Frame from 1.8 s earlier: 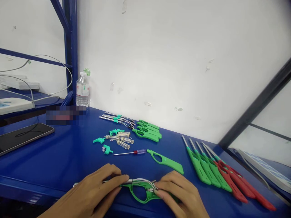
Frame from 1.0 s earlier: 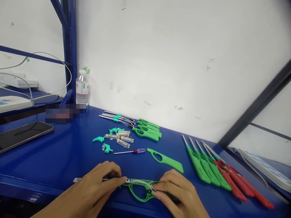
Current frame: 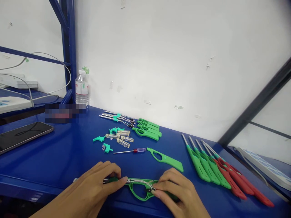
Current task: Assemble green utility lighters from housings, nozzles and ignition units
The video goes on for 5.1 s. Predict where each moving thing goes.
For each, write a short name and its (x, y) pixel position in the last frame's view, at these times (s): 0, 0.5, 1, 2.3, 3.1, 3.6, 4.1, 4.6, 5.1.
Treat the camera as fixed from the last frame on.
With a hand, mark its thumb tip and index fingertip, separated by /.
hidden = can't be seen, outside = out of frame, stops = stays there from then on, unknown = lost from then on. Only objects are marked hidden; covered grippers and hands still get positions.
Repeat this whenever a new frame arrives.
teal plastic trigger: (99, 139) (99, 139) (99, 139) (99, 139) (99, 136) (142, 191) (144, 190) stops
left hand: (102, 185)/(129, 179) (101, 191)/(134, 183) (98, 188)/(129, 179) (110, 183)/(135, 179) (95, 133)/(97, 134) (128, 180)/(138, 188) (133, 181)/(141, 190) (135, 182)/(142, 192) (129, 185)/(143, 187)

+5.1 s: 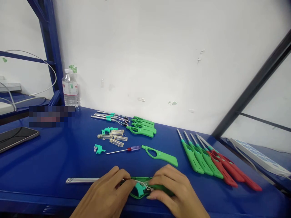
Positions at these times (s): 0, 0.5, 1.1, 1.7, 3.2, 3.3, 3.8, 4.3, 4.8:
left hand: (122, 186)/(136, 185) (123, 180)/(135, 185) (117, 179)/(138, 180) (119, 178)/(138, 178) (132, 187)/(141, 183) (132, 186)/(141, 182) (132, 185)/(141, 184) (132, 185)/(141, 181) (132, 186)/(141, 186)
right hand: (147, 191)/(149, 190) (148, 188)/(148, 188) (149, 185)/(148, 187) (149, 185)/(149, 187) (149, 187)/(150, 191) (149, 187)/(151, 190) (148, 192)/(153, 193) (149, 189)/(152, 190) (151, 189)/(154, 196)

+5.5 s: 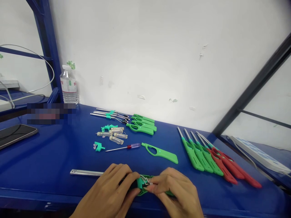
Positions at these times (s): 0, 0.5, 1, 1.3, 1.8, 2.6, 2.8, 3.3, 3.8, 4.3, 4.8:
left hand: (132, 182)/(140, 182) (131, 183)/(139, 182) (133, 180)/(139, 182) (133, 181)/(141, 180) (132, 182)/(142, 178) (131, 182)/(141, 179) (132, 181)/(142, 178) (133, 181)/(144, 178) (127, 182)/(142, 180) (125, 179)/(143, 180) (124, 181)/(142, 180)
right hand: (151, 184)/(156, 196) (149, 186)/(157, 198) (149, 185)/(153, 191) (148, 182)/(150, 182) (151, 182)/(152, 187) (150, 184)/(152, 190) (152, 184)/(153, 193) (154, 184)/(154, 196) (147, 183)/(152, 191) stops

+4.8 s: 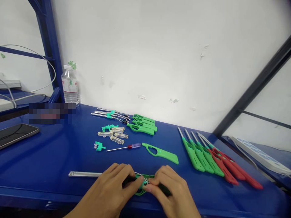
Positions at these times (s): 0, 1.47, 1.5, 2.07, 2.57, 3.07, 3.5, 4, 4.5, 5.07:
clear fuel tank: (117, 140) (117, 140) (117, 140) (117, 140) (117, 140) (117, 140) (117, 140) (117, 140) (118, 138) (149, 134)
left hand: (125, 181)/(143, 180) (122, 190)/(144, 180) (122, 190)/(144, 180) (123, 190)/(143, 181) (121, 187)/(144, 181) unknown
right hand: (146, 182)/(151, 190) (157, 183)/(159, 203) (157, 184)/(159, 203) (158, 184)/(161, 206) (159, 184)/(160, 202) (162, 159)/(157, 152) (159, 153)/(155, 142) (125, 140)/(127, 139) (119, 141)/(119, 134) (150, 138)/(146, 131)

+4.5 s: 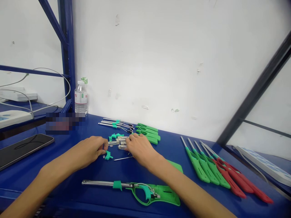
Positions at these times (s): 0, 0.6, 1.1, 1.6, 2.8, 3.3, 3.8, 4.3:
clear fuel tank: (124, 147) (154, 144) (146, 150) (144, 156) (144, 154) (143, 158) (144, 160) (161, 146)
small white valve clip: (105, 151) hidden hidden (132, 146) (132, 145) (137, 155) (138, 160) (154, 144)
left hand: (105, 151)/(103, 152) (99, 147)/(96, 151) unknown
right hand: (126, 150)/(126, 143) (156, 147)/(151, 140) (146, 154)/(144, 151) (142, 159)/(140, 158) (141, 158)/(139, 157) (141, 162)/(143, 167) (141, 162)/(145, 169) (159, 150)/(157, 152)

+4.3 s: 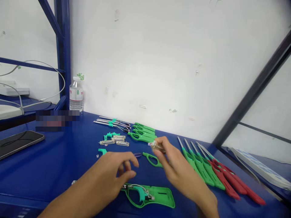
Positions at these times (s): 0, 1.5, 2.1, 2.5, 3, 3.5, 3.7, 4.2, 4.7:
clear fuel tank: (157, 147) (160, 199) (152, 200) (151, 200) (151, 195) (158, 182) (160, 174) (158, 179) (157, 179)
small white valve clip: (150, 144) (155, 206) (146, 206) (145, 206) (145, 201) (151, 183) (154, 176) (149, 179) (149, 179)
left hand: (134, 170)/(137, 169) (128, 182)/(133, 192) (123, 182)/(131, 191) (124, 180)/(130, 191) (127, 182)/(135, 182) (132, 177)/(139, 183) (135, 175)/(141, 183) (140, 177)/(143, 185) (141, 175)/(143, 185)
right hand: (155, 150)/(153, 153) (155, 190)/(147, 186) (154, 193)/(145, 185) (153, 192)/(144, 182) (145, 186)/(142, 184) (150, 183)/(150, 171) (162, 175)/(157, 175) (157, 175)/(154, 183) (157, 175)/(153, 181)

